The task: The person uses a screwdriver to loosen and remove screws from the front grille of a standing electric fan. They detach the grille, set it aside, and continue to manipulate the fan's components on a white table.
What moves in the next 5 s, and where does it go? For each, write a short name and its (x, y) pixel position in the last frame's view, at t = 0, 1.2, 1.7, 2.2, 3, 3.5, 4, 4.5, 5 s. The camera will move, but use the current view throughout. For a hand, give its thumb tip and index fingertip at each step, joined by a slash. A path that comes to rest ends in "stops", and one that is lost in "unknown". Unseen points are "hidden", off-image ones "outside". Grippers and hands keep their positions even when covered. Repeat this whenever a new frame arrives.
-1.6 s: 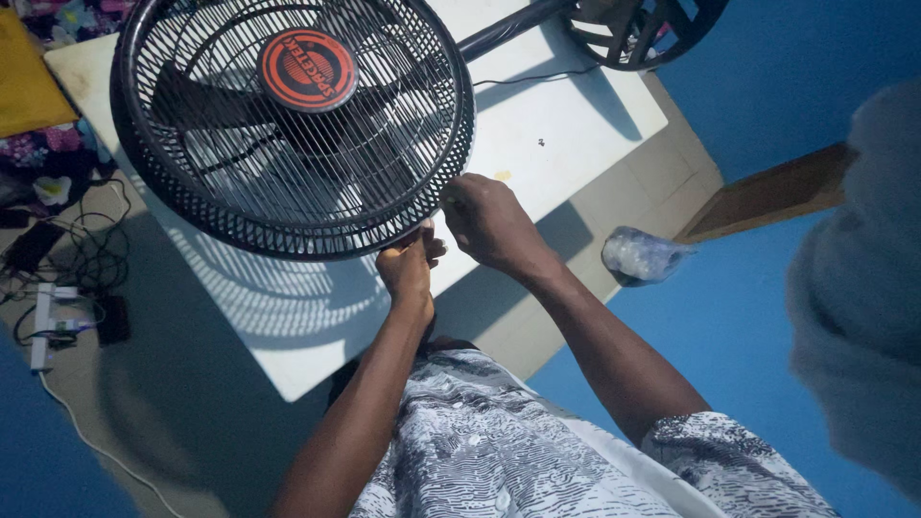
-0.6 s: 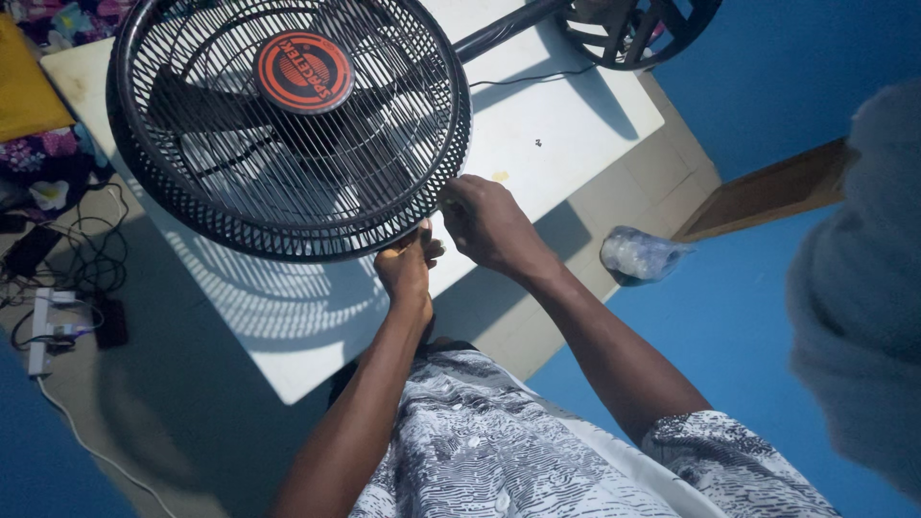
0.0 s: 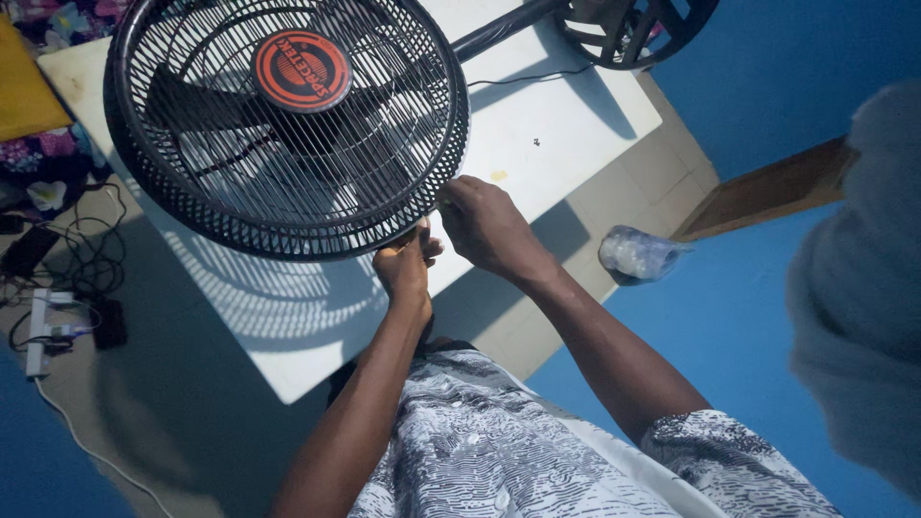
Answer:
small yellow-handled screwdriver: hidden (447, 205) (434, 204) (432, 204) (437, 206) (446, 196) (445, 197) (443, 197) (439, 186)
left hand: (424, 222)/(422, 229) (428, 222)/(425, 230) (427, 223)/(424, 231) (427, 227)/(424, 230) (446, 231)/(428, 218) (437, 214)/(435, 204) (418, 240)/(422, 252) (381, 215)/(402, 235) (381, 204)/(398, 233)
right hand: (444, 206)/(441, 201) (443, 207)/(438, 206) (429, 204)/(444, 204) (414, 206)/(454, 213) (431, 202)/(457, 209) (432, 206)/(454, 193) (450, 202)/(446, 195) (444, 204)/(445, 190) (446, 190)/(448, 192)

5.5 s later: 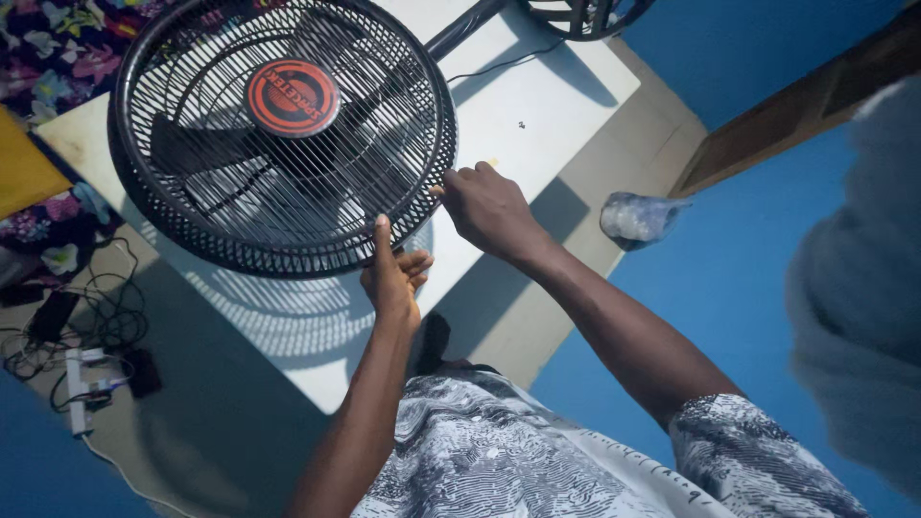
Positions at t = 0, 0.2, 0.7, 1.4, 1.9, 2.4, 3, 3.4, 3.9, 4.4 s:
right hand: (438, 193)/(455, 196) (440, 214)/(445, 200) (434, 209)/(440, 202) (440, 213)/(439, 207) (446, 202)/(450, 197) (428, 208)/(453, 206) (431, 210)/(455, 214) (441, 204)/(444, 195) (434, 206)/(457, 208) (440, 209)/(453, 210)

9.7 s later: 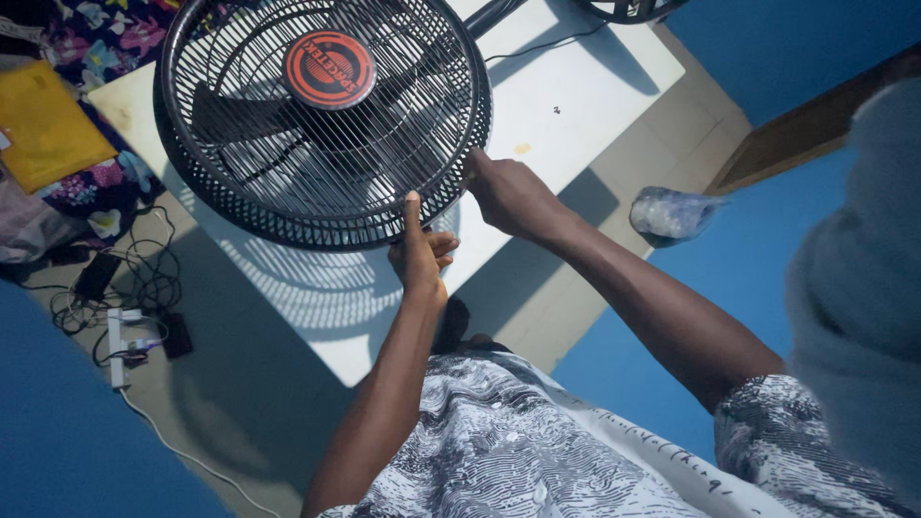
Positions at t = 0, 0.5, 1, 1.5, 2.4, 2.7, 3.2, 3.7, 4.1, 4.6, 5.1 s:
small yellow-handled screwdriver: (468, 177) (465, 181) (462, 177) (462, 173) (511, 142) (524, 187) (506, 231) (508, 247) (507, 255) (493, 260) (546, 245)
left hand: (415, 199)/(436, 229) (415, 199)/(430, 227) (413, 198)/(429, 228) (414, 200)/(435, 228) (411, 206)/(431, 230) (453, 219)/(453, 238) (489, 233)/(495, 235) (463, 239)/(470, 238) (346, 267)/(371, 261) (382, 280)/(386, 291) (365, 292)/(372, 303)
right hand: (471, 182)/(470, 164) (461, 188)/(473, 182) (459, 179)/(476, 181) (456, 176)/(482, 190) (507, 139)/(523, 160) (518, 184)/(520, 192) (512, 235)/(510, 240) (509, 254)/(514, 259) (510, 262)/(513, 266) (499, 267)/(504, 270) (550, 253)/(551, 254)

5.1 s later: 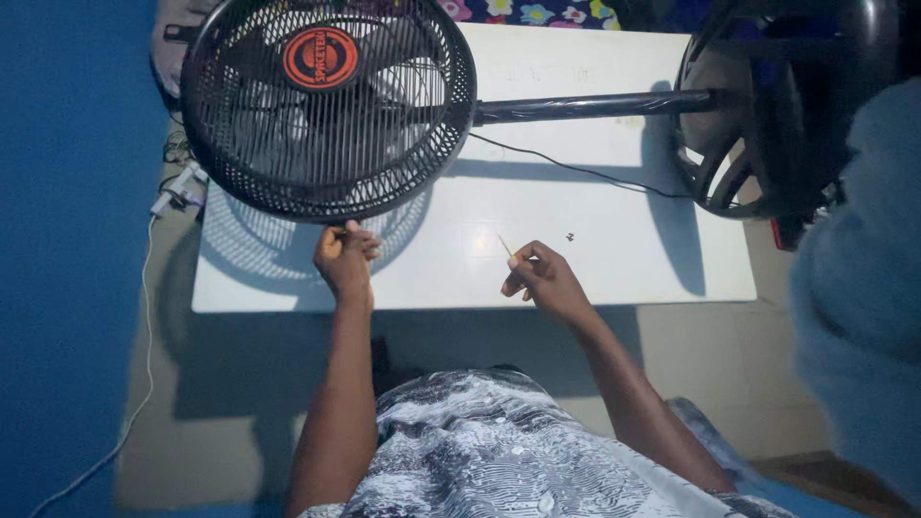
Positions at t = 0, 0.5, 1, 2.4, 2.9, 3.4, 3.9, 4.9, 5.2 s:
small yellow-handled screwdriver: (512, 255) (579, 266) (579, 249) hidden (593, 224) (571, 215) (532, 221) hidden hidden
small dark screw: (570, 236) (570, 236) (570, 236) (580, 241) (604, 217) (569, 217) (504, 222) hidden hidden
left hand: (353, 219)/(354, 233) (314, 228)/(324, 243) (457, 256)/(456, 255) (540, 253)/(537, 246) (543, 253)/(542, 248) (505, 266)/(505, 258) (411, 243)/(415, 235) (407, 186)/(394, 94) (407, 183)/(394, 92)
right hand: (511, 261)/(514, 267) (591, 255)/(587, 257) (590, 226)/(567, 247) (558, 239)/(563, 241) (578, 217)/(581, 215) (548, 212)/(546, 211) (508, 218)/(506, 220) (444, 153)/(444, 160) (445, 149)/(445, 158)

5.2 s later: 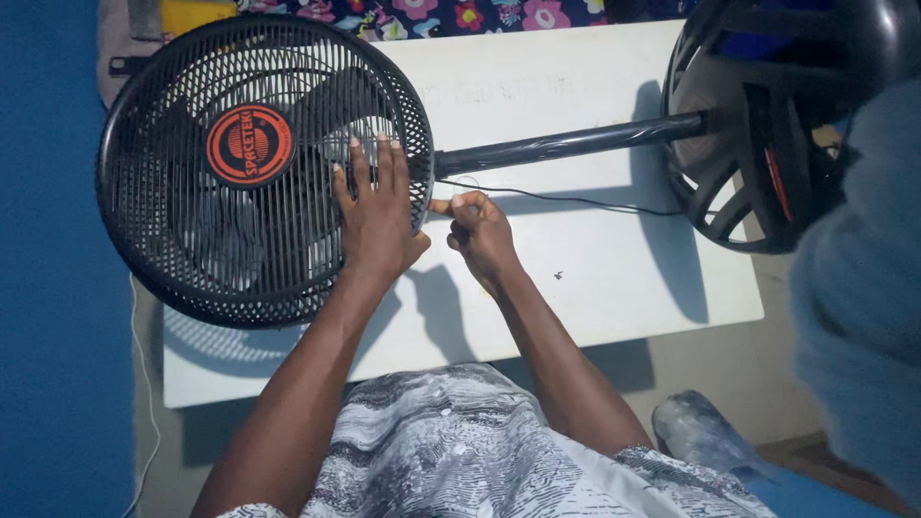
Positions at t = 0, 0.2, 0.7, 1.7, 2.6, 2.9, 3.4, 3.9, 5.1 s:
small yellow-handled screwdriver: hidden hidden (484, 210) (465, 198) hidden hidden (441, 202) (449, 201) hidden
right hand: (457, 197)/(458, 206) (454, 194)/(456, 205) (457, 191)/(457, 194) (434, 193)/(437, 190) (424, 200)/(411, 191) (425, 207)/(410, 192) (419, 197)/(418, 192) (418, 199)/(424, 195) (467, 189)/(464, 190)

